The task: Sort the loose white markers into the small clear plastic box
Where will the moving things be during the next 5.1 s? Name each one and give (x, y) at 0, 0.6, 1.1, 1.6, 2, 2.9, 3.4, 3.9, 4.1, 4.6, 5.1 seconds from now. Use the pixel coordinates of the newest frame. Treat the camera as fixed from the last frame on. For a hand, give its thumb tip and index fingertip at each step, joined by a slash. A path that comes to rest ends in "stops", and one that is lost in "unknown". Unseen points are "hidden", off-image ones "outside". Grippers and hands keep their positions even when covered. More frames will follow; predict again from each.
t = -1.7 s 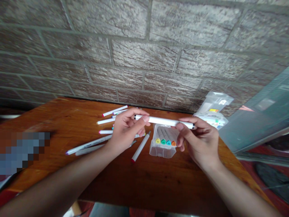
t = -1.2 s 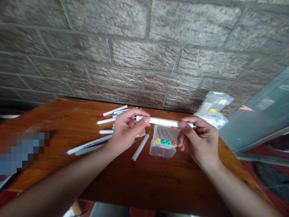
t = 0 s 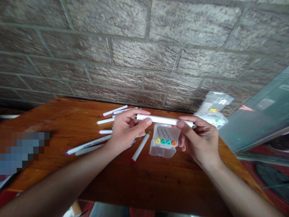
left hand: (153, 121)/(151, 116) (152, 120)/(150, 115) (149, 119)/(149, 115) (151, 120)/(150, 119) (154, 121)/(151, 116) (151, 120)/(150, 115) (151, 119)/(150, 117) (154, 122)/(150, 120) (153, 120)/(150, 118) (150, 116)/(149, 114) (148, 114)/(150, 114)
right hand: (178, 122)/(178, 119) (177, 123)/(177, 120) (179, 123)/(178, 120) (179, 123)/(180, 123) (179, 121)/(179, 119) (176, 125)/(178, 119) (178, 123)/(180, 121) (178, 123)/(180, 123) (177, 123)/(179, 121) (177, 122)/(179, 120) (183, 119)/(180, 119)

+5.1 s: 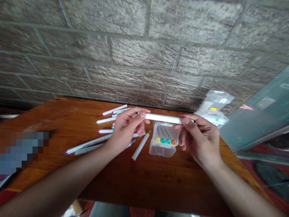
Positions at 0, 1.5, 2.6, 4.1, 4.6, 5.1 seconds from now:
left hand: (148, 113)/(150, 113) (142, 108)/(148, 107) (140, 108)/(147, 108) (152, 118)/(149, 115) (152, 118)/(151, 117) (155, 122)/(151, 119)
right hand: (183, 118)/(180, 118) (190, 114)/(182, 114) (193, 115)/(183, 114) (179, 121)/(183, 120) stops

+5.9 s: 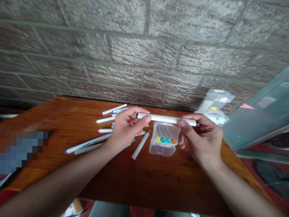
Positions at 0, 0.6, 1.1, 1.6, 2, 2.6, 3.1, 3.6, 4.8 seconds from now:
left hand: (152, 118)/(149, 115) (151, 116)/(150, 114) (151, 116)/(150, 114) (151, 115)/(150, 114) (153, 118)/(149, 115) (150, 115)/(150, 114) (146, 112)/(149, 111) (144, 110)/(149, 109) (142, 109)/(147, 108)
right hand: (179, 121)/(182, 119) (181, 119)/(182, 118) (182, 119)/(182, 118) (182, 118)/(182, 117) (180, 120)/(181, 118) (180, 119)/(181, 118) (185, 117)/(182, 116) (190, 116)/(183, 115) (193, 115)/(184, 113)

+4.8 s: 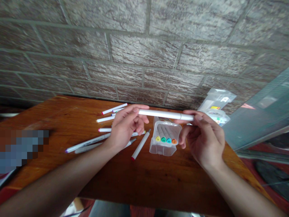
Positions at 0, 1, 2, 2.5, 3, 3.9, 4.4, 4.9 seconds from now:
left hand: (142, 108)/(148, 108) (141, 108)/(148, 107) (142, 108)/(150, 108) (147, 113)/(150, 108) (150, 114)/(149, 111) (149, 115)/(149, 111) (148, 115)/(148, 111) (153, 119)/(146, 116)
right hand: (194, 114)/(185, 112) (196, 113)/(185, 113) (198, 112)/(186, 112) (195, 113)/(186, 113) (181, 119)/(185, 117) (185, 119)/(185, 120) (187, 118)/(181, 116) (177, 123)/(179, 117)

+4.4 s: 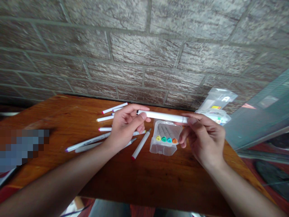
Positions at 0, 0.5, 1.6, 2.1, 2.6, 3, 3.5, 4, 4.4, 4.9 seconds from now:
left hand: (149, 114)/(149, 110) (153, 118)/(147, 116) (153, 119)/(149, 114) (151, 118)/(147, 114) (151, 116)/(149, 113) (153, 118)/(148, 115) (150, 117)/(148, 112) (155, 120)/(148, 114) (149, 115)/(148, 112) (147, 111)/(149, 109)
right hand: (188, 117)/(182, 115) (178, 122)/(180, 117) (181, 120)/(181, 116) (179, 123)/(180, 117) (181, 119)/(181, 116) (180, 121)/(181, 117) (183, 122)/(182, 115) (180, 120)/(181, 118) (183, 118)/(182, 116) (188, 115)/(185, 114)

